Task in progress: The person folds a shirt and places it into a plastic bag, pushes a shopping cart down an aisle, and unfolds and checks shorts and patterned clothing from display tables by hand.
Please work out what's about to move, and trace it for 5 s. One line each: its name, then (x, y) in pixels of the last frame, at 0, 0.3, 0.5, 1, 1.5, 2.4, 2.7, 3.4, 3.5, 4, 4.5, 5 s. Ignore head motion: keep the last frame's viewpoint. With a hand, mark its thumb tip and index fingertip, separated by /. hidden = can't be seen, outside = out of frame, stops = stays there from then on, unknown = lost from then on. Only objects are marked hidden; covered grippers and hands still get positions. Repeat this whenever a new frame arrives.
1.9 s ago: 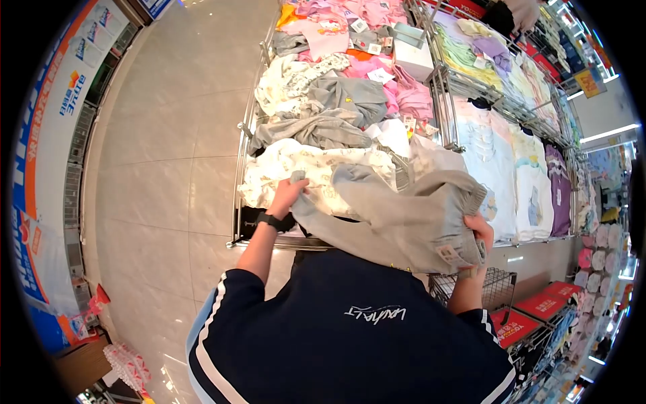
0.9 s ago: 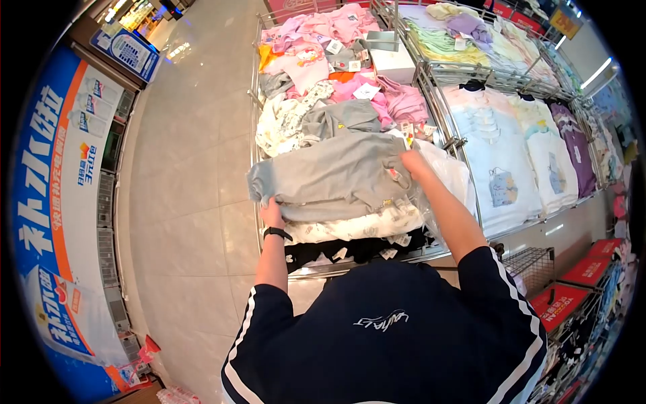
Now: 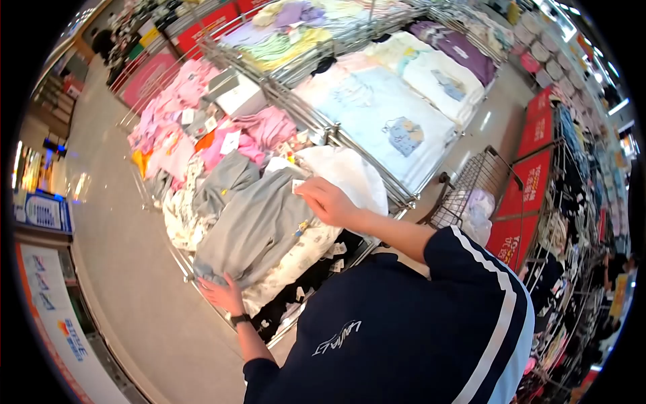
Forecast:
clear plastic bag: (348, 177) (353, 181) (347, 186) (350, 187) (344, 192) (344, 190) (355, 184) (368, 197) (370, 209) (307, 197) (260, 253) (260, 253)
cream bear-print pants: hidden hidden hidden hidden (341, 191) (324, 175) (324, 166) (342, 177) (347, 188) (423, 213) (362, 192) (295, 238)
left hand: (228, 273)/(201, 276) (266, 261)/(250, 252) (317, 238)/(305, 231) (362, 221)/(353, 210) (344, 213)/(346, 213) (380, 247)/(373, 248) (380, 258)/(378, 247) (339, 207)/(319, 182) (338, 208)/(327, 186) (268, 200)/(255, 180) (317, 220)/(296, 201) (274, 262)/(272, 247)
right hand: (308, 200)/(299, 191) (374, 216)/(369, 203) (374, 218)/(365, 200) (382, 196)/(380, 189) (385, 211)/(376, 210) (327, 178)/(330, 168) (339, 176)/(341, 168) (354, 189)/(349, 173) (356, 199)/(347, 182) (435, 210)/(425, 191) (381, 203)/(360, 185) (321, 226)/(317, 202)

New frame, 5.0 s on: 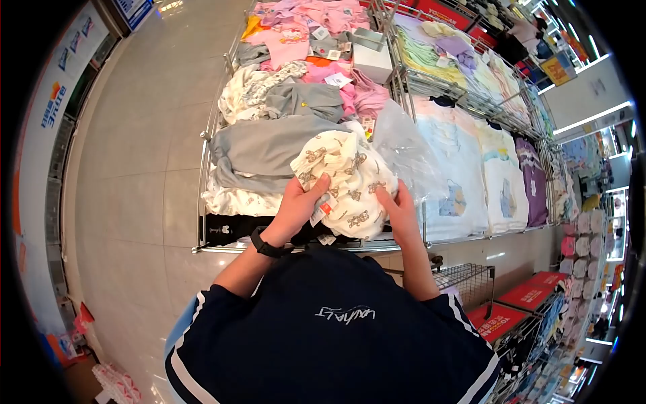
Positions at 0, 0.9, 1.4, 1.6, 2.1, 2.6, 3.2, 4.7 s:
cream bear-print pants: (346, 182) (366, 187) (387, 173) (373, 199) (360, 184) (343, 173) (349, 189) (348, 125)
left hand: (328, 178)/(334, 167) (328, 170)/(329, 151) (355, 168)/(351, 109) (379, 193)/(394, 158) (349, 171)/(360, 161) (321, 171)/(331, 158) (348, 191)/(348, 163) (308, 25)/(312, 16)
right hand: (379, 190)/(386, 174) (411, 182)/(419, 172) (448, 193)/(457, 168) (405, 212)/(404, 176) (400, 191)/(402, 170) (384, 190)/(394, 170) (376, 190)/(366, 177) (469, 170)/(478, 168)

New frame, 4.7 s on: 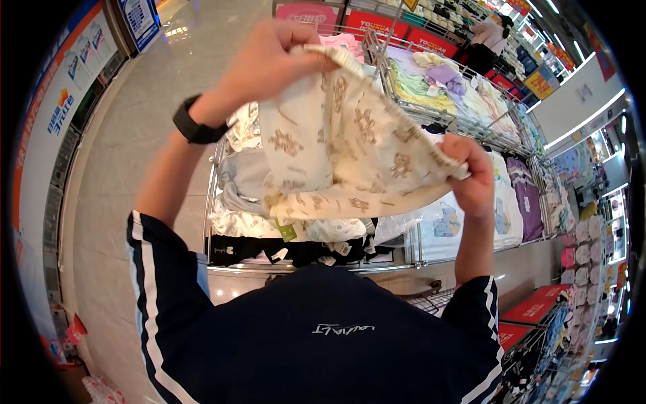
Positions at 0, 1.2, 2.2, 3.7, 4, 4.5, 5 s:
cream bear-print pants: (348, 146) (313, 162) (301, 185) (307, 225) (305, 211) (311, 202) (319, 194)
left hand: (319, 65)/(321, 58) (319, 188)/(327, 179) (227, 203)/(235, 196) (208, 239)/(203, 244) (183, 221)/(181, 223) (225, 208)/(223, 186) (196, 198)/(194, 202)
right hand: (448, 176)/(454, 172) (367, 216)/(368, 176) (415, 156)/(402, 150) (397, 222)/(400, 220) (413, 218)/(408, 216) (383, 195)/(385, 191) (394, 193)/(394, 193)

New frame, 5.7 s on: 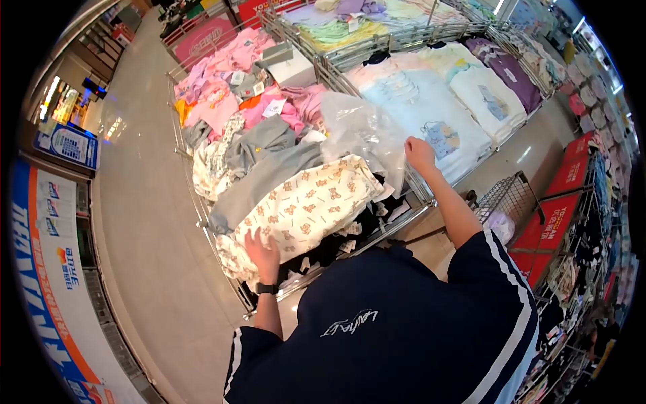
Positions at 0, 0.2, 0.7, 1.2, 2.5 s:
clear plastic bag: (363, 133) (364, 119) (323, 199) (305, 199) (270, 227)
left hand: (271, 238)/(258, 228) (339, 229)/(313, 204) (292, 228)/(268, 204) (308, 245)/(304, 235) (278, 272)/(273, 271)
right hand: (405, 148)/(407, 143) (395, 114)/(397, 118) (354, 208)/(359, 210) (312, 257)/(303, 245) (312, 280)/(307, 276)

